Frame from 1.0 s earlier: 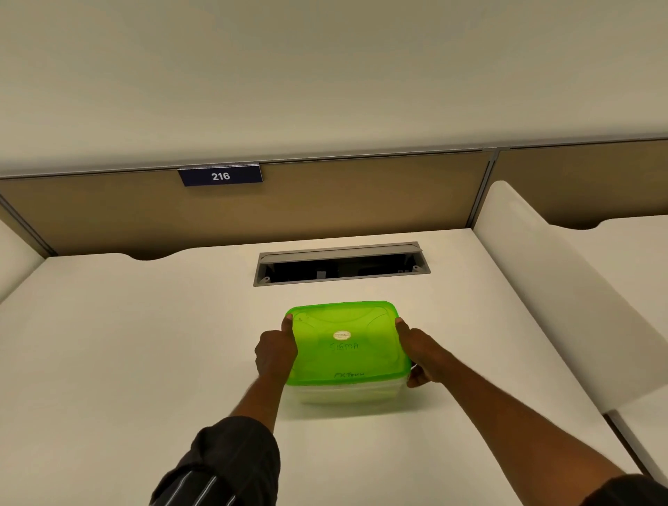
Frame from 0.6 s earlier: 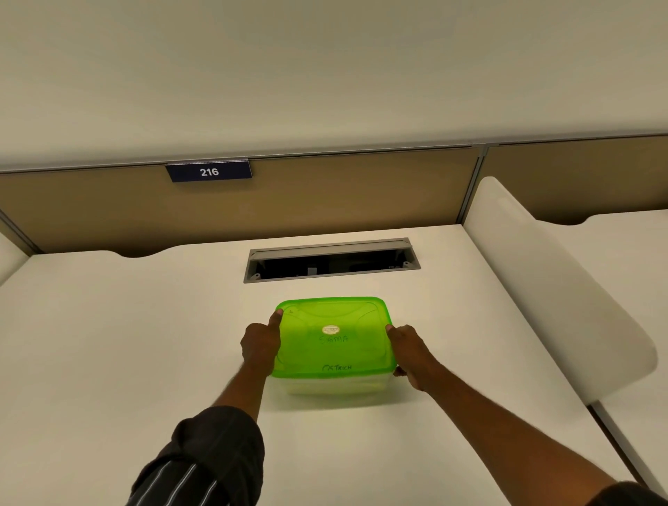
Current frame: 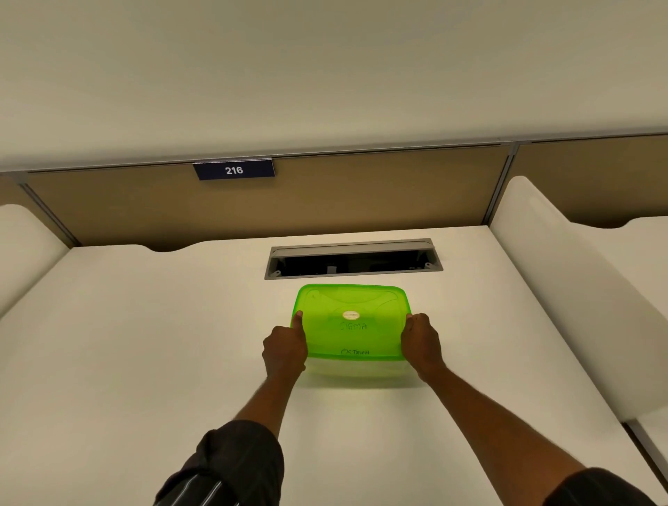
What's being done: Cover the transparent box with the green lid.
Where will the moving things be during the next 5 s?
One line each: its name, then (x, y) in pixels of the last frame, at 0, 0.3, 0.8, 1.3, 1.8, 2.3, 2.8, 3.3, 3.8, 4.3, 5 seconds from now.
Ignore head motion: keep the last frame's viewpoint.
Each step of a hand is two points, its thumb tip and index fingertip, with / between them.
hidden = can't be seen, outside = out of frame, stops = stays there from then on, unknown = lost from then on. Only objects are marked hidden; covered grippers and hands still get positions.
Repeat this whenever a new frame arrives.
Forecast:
green plastic lid: (352, 322) (352, 321) (352, 321) (353, 321) (352, 322) (355, 324) (356, 325) (355, 322) (355, 323) (353, 319) (351, 296)
transparent plastic box: (354, 366) (354, 367) (351, 365) (352, 364) (353, 365) (357, 368) (358, 368) (356, 365) (359, 366) (355, 362) (353, 334)
left hand: (298, 310)/(295, 344) (296, 313)/(290, 339) (310, 279)/(305, 291) (303, 271)/(304, 288) (299, 274)/(301, 288) (298, 277)/(302, 291) (299, 284)/(300, 295) (323, 265)/(311, 288) (328, 270)/(320, 287) (295, 298)/(285, 323) (295, 291)/(301, 306)
right hand: (409, 316)/(412, 327) (409, 316)/(412, 323) (409, 315)/(411, 324) (407, 312)/(410, 322) (407, 311)/(409, 321) (398, 273)/(399, 293) (398, 280)/(398, 294) (380, 266)/(390, 283) (365, 270)/(374, 280) (403, 299)/(416, 319) (394, 291)/(405, 280)

